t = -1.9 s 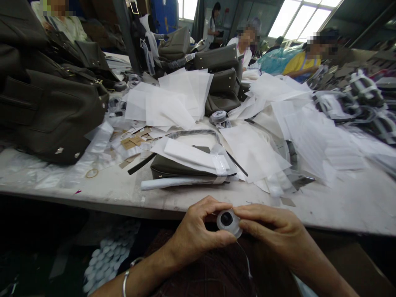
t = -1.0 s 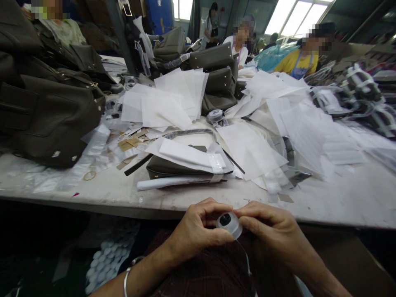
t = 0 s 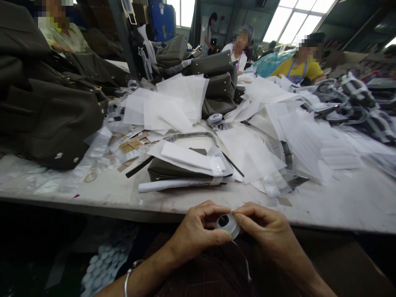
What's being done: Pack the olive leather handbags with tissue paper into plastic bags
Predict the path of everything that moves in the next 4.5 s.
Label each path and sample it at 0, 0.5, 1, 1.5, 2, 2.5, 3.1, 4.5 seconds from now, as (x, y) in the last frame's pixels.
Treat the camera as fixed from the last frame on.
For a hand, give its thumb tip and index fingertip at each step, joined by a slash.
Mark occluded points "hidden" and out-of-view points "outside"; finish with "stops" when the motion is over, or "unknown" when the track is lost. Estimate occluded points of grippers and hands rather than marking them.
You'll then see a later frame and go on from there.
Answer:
clear tape roll with black core: (227, 225) (226, 220) (225, 223) (225, 217) (232, 220) (243, 226) (242, 224) (234, 222)
left hand: (232, 239)/(234, 214) (231, 236)/(231, 207) (228, 238)/(230, 209) (229, 232)/(228, 205) (234, 230)/(237, 208) (247, 232)/(248, 212) (246, 229)/(249, 211) (237, 221)/(237, 210)
right hand: (234, 215)/(233, 221) (243, 224)/(235, 226) (242, 225)/(244, 234) (244, 214)/(241, 212) (227, 234)/(234, 205) (238, 236)/(245, 212) (237, 235)/(244, 208) (234, 233)/(234, 207)

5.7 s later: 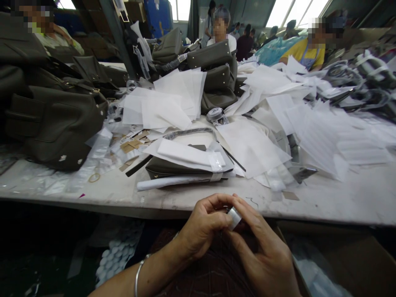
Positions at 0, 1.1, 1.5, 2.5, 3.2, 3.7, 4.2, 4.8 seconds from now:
clear tape roll with black core: (233, 217) (232, 216) (232, 214) (230, 215) (232, 215) (229, 218) (236, 215) (239, 225)
left hand: (235, 221)/(238, 204) (233, 219)/(237, 203) (232, 219)/(238, 202) (230, 215)/(234, 202) (230, 217)/(233, 201) (230, 214)/(229, 205) (226, 206)/(233, 203) (231, 218)/(230, 218)
right hand: (235, 225)/(233, 201) (236, 224)/(232, 201) (234, 224)/(233, 200) (234, 224)/(228, 202) (231, 227)/(234, 203) (233, 227)/(229, 205) (241, 227)/(235, 198) (251, 224)/(233, 210)

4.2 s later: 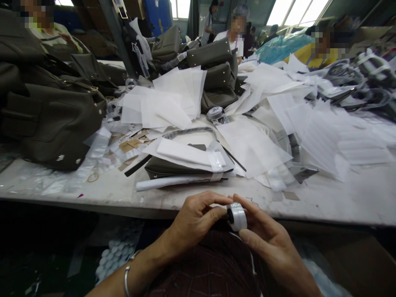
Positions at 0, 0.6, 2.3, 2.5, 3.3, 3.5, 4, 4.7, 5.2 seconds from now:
clear tape roll with black core: (237, 217) (239, 227) (234, 212) (233, 210) (224, 209) (225, 209) (227, 211) (228, 213) (217, 202)
left hand: (227, 208)/(233, 204) (231, 220)/(230, 220) (236, 227)/(234, 200) (235, 224)/(232, 200) (222, 216)/(228, 198) (222, 215)/(228, 198) (223, 216)/(230, 199) (224, 217)/(229, 202) (227, 215)/(215, 193)
right hand: (241, 229)/(236, 199) (252, 226)/(233, 211) (236, 225)/(239, 200) (234, 225)/(238, 201) (237, 210)/(234, 207) (236, 210)/(233, 207) (236, 211)/(232, 210) (236, 211)/(235, 216) (241, 209)/(240, 213)

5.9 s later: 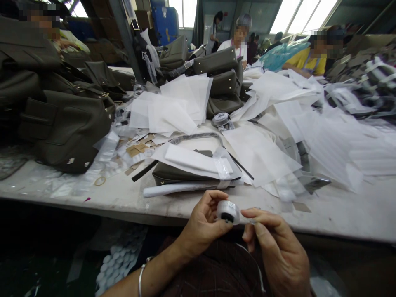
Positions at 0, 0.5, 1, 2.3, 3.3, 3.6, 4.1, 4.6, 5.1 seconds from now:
clear tape roll with black core: (228, 213) (225, 214) (226, 215) (236, 221) (234, 224) (234, 223) (233, 222) (235, 235) (244, 217)
left hand: (235, 225)/(225, 202) (228, 221)/(224, 212) (227, 222)/(225, 213) (238, 228)/(231, 217) (234, 226)/(230, 219) (235, 218)/(228, 217) (240, 233)/(238, 211) (240, 257)/(238, 220) (236, 206)/(252, 212)
right hand: (257, 222)/(252, 224) (254, 214)/(244, 214) (254, 211)/(244, 212) (249, 204)/(246, 211) (250, 209)/(248, 217) (248, 206)/(247, 214) (246, 205)/(244, 212) (256, 207)/(250, 212) (270, 211)/(264, 208)

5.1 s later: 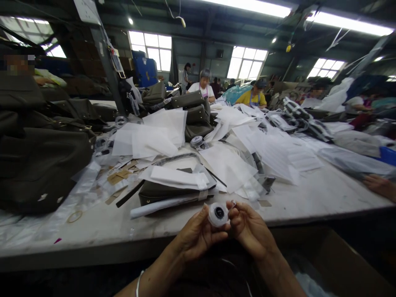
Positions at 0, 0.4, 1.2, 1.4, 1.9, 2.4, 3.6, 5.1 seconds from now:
clear tape roll with black core: (218, 214) (251, 205) (270, 156) (262, 153) (258, 155) (255, 154) (255, 154) (256, 157)
left hand: (210, 205)/(224, 210) (255, 225)/(246, 199) (265, 188)/(265, 170) (254, 177)/(260, 172) (251, 204)/(260, 198) (252, 211)/(260, 206) stops
right hand: (235, 204)/(232, 204) (257, 196)/(255, 192) (269, 162)/(272, 162) (263, 157)/(266, 157) (257, 159)/(258, 158) (255, 158)/(257, 161) (258, 152)/(256, 154) (260, 163)/(255, 160)

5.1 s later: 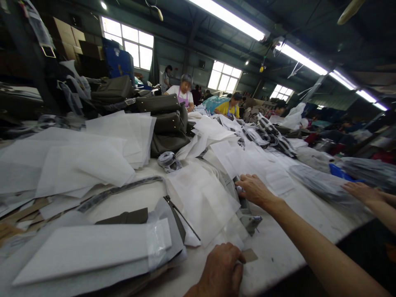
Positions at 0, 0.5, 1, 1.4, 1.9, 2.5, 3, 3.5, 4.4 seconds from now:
left hand: (235, 273)/(244, 266) (238, 274)/(245, 267) (237, 275)/(246, 267) (237, 274)/(246, 267) (236, 273)/(245, 268) (235, 272)/(244, 266) (237, 270)/(245, 266) (248, 274)/(251, 258) unknown
right hand: (243, 192)/(236, 187) (243, 192)/(237, 186) (244, 193)/(236, 188) (245, 191)/(237, 184) (250, 191)/(245, 188) (254, 199)/(252, 198) (262, 225)/(264, 226) (270, 251)/(267, 250) outside

